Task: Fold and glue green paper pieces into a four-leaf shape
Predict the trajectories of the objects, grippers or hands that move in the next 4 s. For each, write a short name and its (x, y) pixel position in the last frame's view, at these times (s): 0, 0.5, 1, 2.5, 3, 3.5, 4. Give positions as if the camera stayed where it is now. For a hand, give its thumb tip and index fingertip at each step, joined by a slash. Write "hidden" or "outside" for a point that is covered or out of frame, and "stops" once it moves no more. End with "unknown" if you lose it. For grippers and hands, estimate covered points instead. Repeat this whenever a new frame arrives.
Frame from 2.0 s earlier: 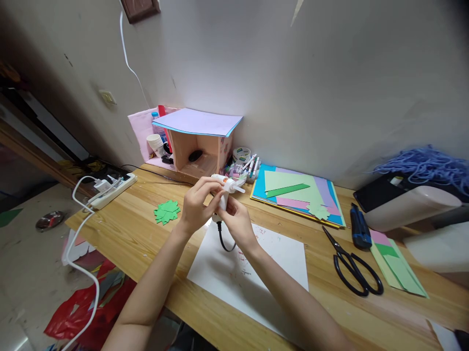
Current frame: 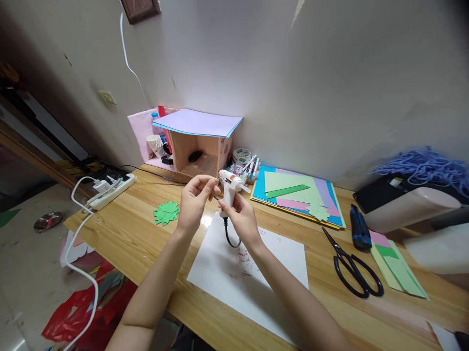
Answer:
left hand: (214, 182)/(216, 182) (225, 187)/(227, 184) (223, 188)/(224, 189) (223, 189)/(222, 190) (208, 179)/(211, 181) (209, 185)/(209, 187) (216, 191)/(216, 198)

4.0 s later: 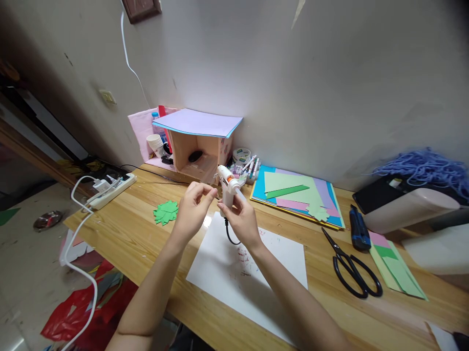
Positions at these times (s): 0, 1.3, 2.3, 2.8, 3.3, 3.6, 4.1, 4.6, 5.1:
white hot glue gun: (228, 185) (229, 185) (196, 198) (200, 199) (205, 200) stops
left hand: (216, 191)/(216, 197) (214, 185)/(218, 197) (214, 213)/(217, 204) (239, 207)/(235, 201) (242, 209)/(234, 194) (234, 204)/(229, 196) (236, 207)/(233, 194) stops
right hand: (220, 204)/(223, 187) (221, 203)/(221, 189) (196, 211)/(195, 203) unknown

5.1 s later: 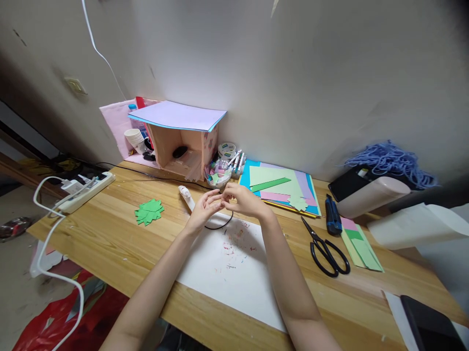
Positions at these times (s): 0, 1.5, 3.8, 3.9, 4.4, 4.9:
left hand: (221, 204)/(219, 191) (218, 199)/(225, 198) (222, 208)/(223, 205) (224, 210)/(224, 206) (224, 219)/(228, 223) (152, 215)/(145, 208)
right hand: (224, 202)/(225, 204) (228, 189)/(230, 187) (216, 168)/(218, 171) (216, 169)/(217, 171) (217, 170)/(216, 170) (210, 165)/(209, 158)

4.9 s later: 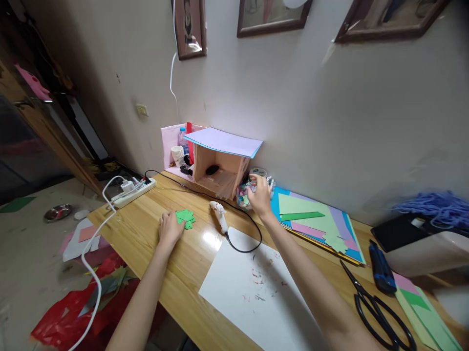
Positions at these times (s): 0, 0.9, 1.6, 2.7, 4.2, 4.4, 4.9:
green paper four-leaf clover: (185, 218) (260, 254) (348, 261) (349, 237) stops
light green creased paper sheet: hidden hidden hidden (308, 199) (319, 273) (319, 270) (327, 272)
light green folded paper triangle: (295, 206) (295, 206) hidden hidden (306, 258) (306, 258) (302, 249)
left hand: (188, 222)/(182, 215) (248, 255)/(258, 254) (316, 269)/(318, 286) (302, 258)/(306, 271) (313, 271)/(308, 270) (311, 273)/(301, 273) (304, 259)/(300, 260)
right hand: (249, 186)/(249, 179) (272, 250)/(259, 256) (365, 268)/(354, 261) (322, 208)/(314, 206) (327, 281)/(319, 275) (323, 282)/(319, 268) (323, 280)/(312, 278)

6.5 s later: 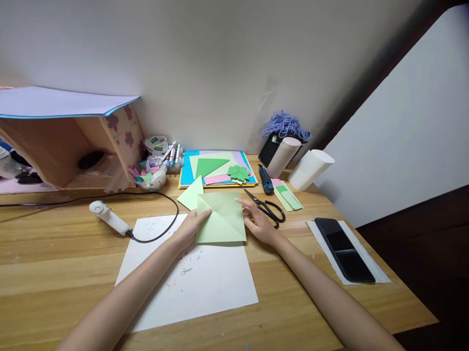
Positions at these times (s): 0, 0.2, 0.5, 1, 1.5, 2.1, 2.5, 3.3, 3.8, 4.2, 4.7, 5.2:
light green creased paper sheet: (221, 217) (222, 218) (222, 214) (224, 213) (226, 218) (225, 218) (224, 216) (226, 208) (217, 213) (229, 236) (226, 232) (227, 231)
left hand: (213, 211)/(215, 210) (214, 213)/(216, 209) (219, 221)/(223, 213) (219, 218)/(216, 212) (220, 219)/(217, 215) (215, 214)/(215, 219) (213, 212)/(215, 215) (211, 208)/(213, 206) (221, 217)/(226, 221) (231, 232)/(235, 233) (225, 224)/(225, 233) (224, 223)/(220, 235)
right hand: (245, 218)/(235, 203) (241, 228)/(229, 221) (237, 219)/(233, 219) (237, 213)/(237, 216) (239, 210)/(242, 209) (239, 211)/(248, 215) (239, 210)/(244, 213) (246, 207)/(248, 208) (229, 244)/(223, 238) (233, 218)/(233, 222) (232, 218)/(233, 223) (234, 216)/(238, 221)

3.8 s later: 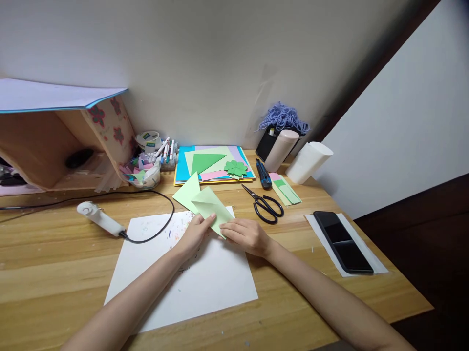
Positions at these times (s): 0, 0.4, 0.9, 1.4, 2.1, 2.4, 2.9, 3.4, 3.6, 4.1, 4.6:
light green creased paper sheet: (213, 210) (226, 233) (224, 229) (224, 228) (225, 230) (225, 230) (219, 240) (217, 235) (215, 233) (209, 219) (224, 208)
left hand: (217, 214)/(223, 217) (228, 229)/(233, 230) (222, 221)/(223, 230) (221, 220)/(217, 232) (224, 222)/(221, 234) (224, 222)/(223, 234) (218, 216)/(213, 226) (217, 216)/(215, 221) (213, 214)/(211, 220) (211, 210)/(208, 210) (220, 219)/(216, 211)
right hand: (227, 241)/(221, 236) (230, 214)/(230, 218) (229, 214)/(230, 219) (231, 212)/(235, 217) (239, 204)/(238, 216) (234, 211)/(230, 214) (224, 227)/(220, 228) (220, 232)/(218, 235) (219, 236)/(220, 240) (220, 238)/(228, 238) (229, 216)/(231, 220)

